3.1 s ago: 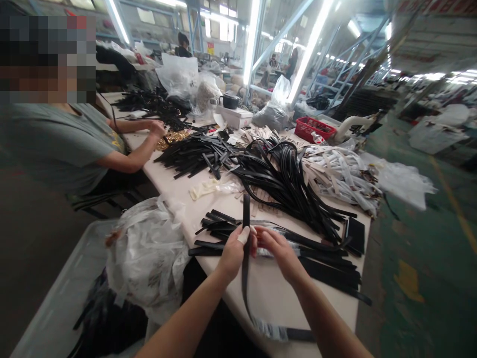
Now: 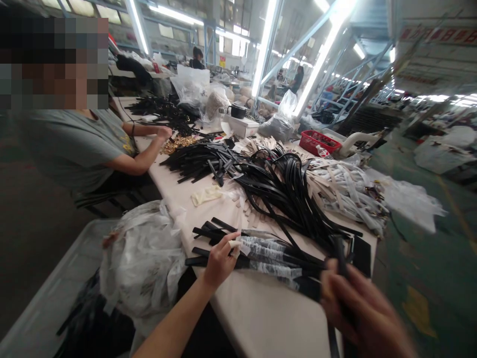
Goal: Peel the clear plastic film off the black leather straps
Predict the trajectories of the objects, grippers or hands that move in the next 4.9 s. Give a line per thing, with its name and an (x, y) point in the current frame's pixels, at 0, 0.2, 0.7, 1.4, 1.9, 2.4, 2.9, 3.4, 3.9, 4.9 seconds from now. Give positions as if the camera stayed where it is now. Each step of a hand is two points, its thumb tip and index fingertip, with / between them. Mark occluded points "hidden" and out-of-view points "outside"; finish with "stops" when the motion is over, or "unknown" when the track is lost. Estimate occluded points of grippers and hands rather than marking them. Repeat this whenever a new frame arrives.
black leather strap: (332, 313) (275, 306) (264, 329) (273, 336) (262, 292) (262, 292) (258, 280) (234, 288) (248, 296) (249, 287)
clear plastic film sleeve: (242, 227) (246, 247) (254, 247) (256, 250) (257, 246) (256, 247) (254, 247) (213, 247) (232, 251) (231, 252)
left hand: (237, 249)/(244, 247) (240, 261)/(248, 257) (249, 269)/(255, 277) (258, 270)/(258, 279) (257, 254)/(258, 262) (254, 250)/(261, 262) (256, 259)/(259, 271) (224, 267)/(228, 273) (244, 270)/(253, 282) (253, 284)/(263, 295)
right hand: (324, 286)/(318, 284) (260, 256)/(257, 267) (255, 279)/(253, 284) (262, 277)/(257, 286) (262, 285)/(252, 299) (262, 282)/(253, 297) (258, 285)/(251, 291) (239, 304)/(234, 323) (252, 305)/(246, 321) (257, 307)/(251, 325)

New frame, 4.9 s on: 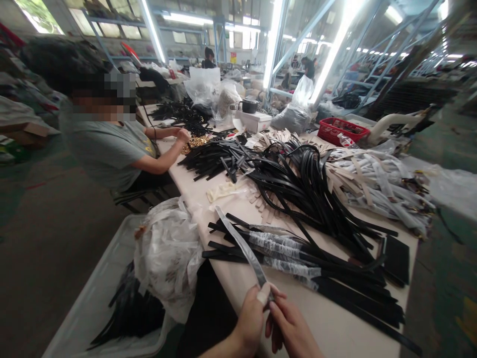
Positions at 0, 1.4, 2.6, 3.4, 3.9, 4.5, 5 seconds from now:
black leather strap: (261, 280) (264, 292) (313, 252) hidden hidden hidden hidden
clear plastic film sleeve: (243, 246) (252, 264) (288, 243) hidden hidden hidden hidden
black leather strap: hidden hidden hidden (318, 209) (306, 235) (282, 285) (270, 305)
clear plastic film sleeve: hidden hidden hidden hidden (248, 191) (254, 204) (254, 226)
left hand: (265, 278)/(276, 290) (248, 243)/(252, 244) (288, 259)/(297, 254) (249, 250)/(261, 241) (245, 209)/(254, 197) (250, 232)/(255, 230) (252, 252)/(256, 259)
right hand: (269, 301)/(264, 318) (271, 322)/(268, 328) (432, 269)/(450, 269) (319, 223)/(319, 218) unknown

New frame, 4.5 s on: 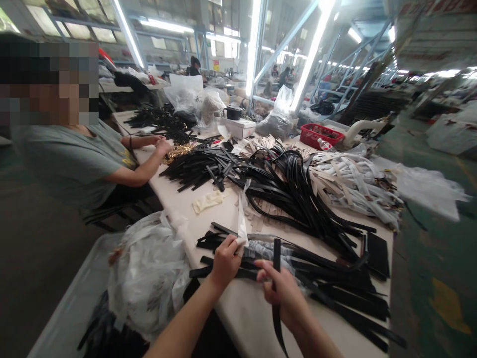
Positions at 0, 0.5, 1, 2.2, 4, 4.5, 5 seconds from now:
black leather strap: (277, 303) (265, 327) (256, 318) (240, 287) (252, 315) (251, 334) (259, 333)
clear plastic film sleeve: (243, 216) (244, 239) (243, 239) (234, 252) (238, 258) (233, 267) (249, 277)
left hand: (240, 247)/(246, 243) (244, 269)/(248, 275) (253, 260)/(256, 265) (237, 284)/(246, 296) (248, 285)/(256, 295) (246, 305)/(256, 314) (253, 297)/(262, 306)
right hand: (267, 263)/(261, 270) (248, 276)/(249, 283) (253, 291)/(244, 310) unknown

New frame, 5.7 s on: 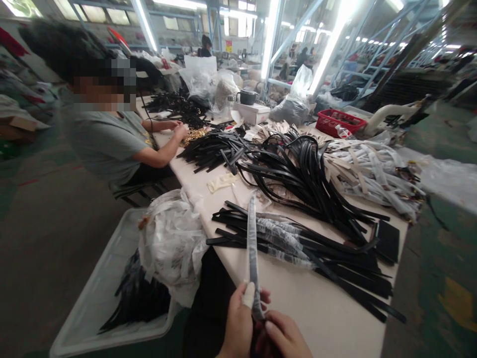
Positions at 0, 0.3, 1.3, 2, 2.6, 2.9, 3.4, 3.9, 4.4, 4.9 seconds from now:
black leather strap: (256, 303) (281, 312) (264, 292) (276, 304) (277, 309) (271, 310) (267, 265) (275, 259) (288, 257) (300, 243)
clear plastic film sleeve: (252, 252) (273, 271) (259, 274) (267, 275) (272, 286) (266, 292) (271, 284) (268, 246) (271, 241) (286, 237)
left hand: (258, 289)/(263, 297) (278, 320)/(277, 336) (249, 211)/(256, 215) (252, 217)/(259, 217) (259, 227)/(266, 229) (262, 234)/(266, 235) (264, 231)/(265, 236) (251, 209)/(251, 211) (307, 283)/(320, 285) (271, 241)/(277, 226)
right hand: (266, 312)/(259, 324) (274, 283)/(265, 290) (257, 261)/(256, 269) (259, 244)/(253, 256) (261, 245)/(255, 256) (263, 225)/(259, 224) (282, 164)/(277, 167) (299, 315)/(299, 303) (331, 299)/(328, 300) (367, 262)/(363, 258)

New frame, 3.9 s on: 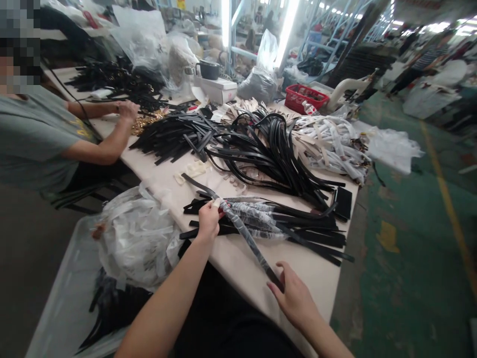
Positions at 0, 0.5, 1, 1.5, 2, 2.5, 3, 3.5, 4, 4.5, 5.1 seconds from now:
black leather strap: (250, 242) (259, 239) (271, 222) (264, 219) hidden hidden hidden hidden hidden hidden hidden
clear plastic film sleeve: (242, 231) (243, 226) (259, 219) (257, 216) hidden hidden hidden hidden hidden hidden hidden
black leather strap: hidden hidden hidden (288, 169) (292, 176) (281, 179) (259, 192) (260, 192) (254, 189) (263, 187) (256, 215)
clear plastic film sleeve: hidden hidden hidden hidden (229, 182) (239, 183) (244, 190) (243, 204) (244, 206) (249, 202) (242, 194)
left hand: (221, 198)/(222, 200) (277, 258)/(288, 257) (244, 226)/(249, 210) (241, 239)/(243, 218) (235, 191)/(232, 190) (236, 188)/(236, 188) (247, 203)/(244, 200) (247, 208)/(252, 210) (248, 208)/(248, 213) (252, 208)/(251, 211) (247, 190)/(246, 194)
right hand: (273, 285)/(273, 275) (297, 267)/(295, 267) (326, 227)/(323, 224) (287, 177)/(286, 177) (290, 176)/(290, 174) (285, 193)/(284, 198) (246, 195)/(249, 201) (247, 194)/(249, 198) (243, 195)/(245, 195) (254, 190)/(252, 193) (254, 209)/(249, 222)

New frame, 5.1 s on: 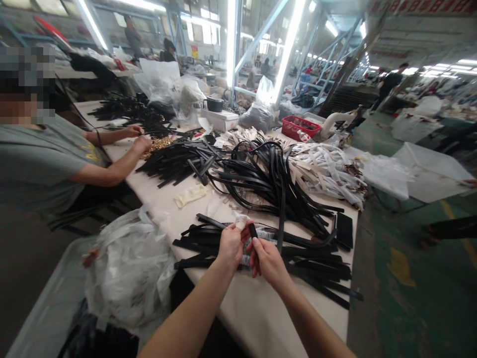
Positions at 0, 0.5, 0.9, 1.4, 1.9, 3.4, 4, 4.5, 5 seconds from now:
black leather strap: (255, 244) (247, 244) (241, 248) (238, 258) (240, 249) (248, 239) (247, 240) (246, 251) (240, 251)
clear plastic film sleeve: (241, 221) (225, 215) (219, 221) (210, 225) (217, 216) (233, 216) (233, 221) (236, 230) (237, 244)
left hand: (246, 218)/(246, 221) (235, 220)/(238, 223) (229, 229)/(239, 235) (224, 233)/(236, 243) (237, 235)/(245, 243) (241, 218)/(244, 221) (241, 225)/(246, 229) (233, 218)/(240, 219) (229, 223)/(238, 227)
right hand: (253, 238)/(248, 251) (248, 248)/(249, 260) (244, 252)/(244, 265) (243, 270)/(238, 284) (244, 258)/(240, 271) (249, 241)/(244, 255) (254, 246)/(251, 260) (246, 252)/(247, 263) (238, 242)/(236, 258)

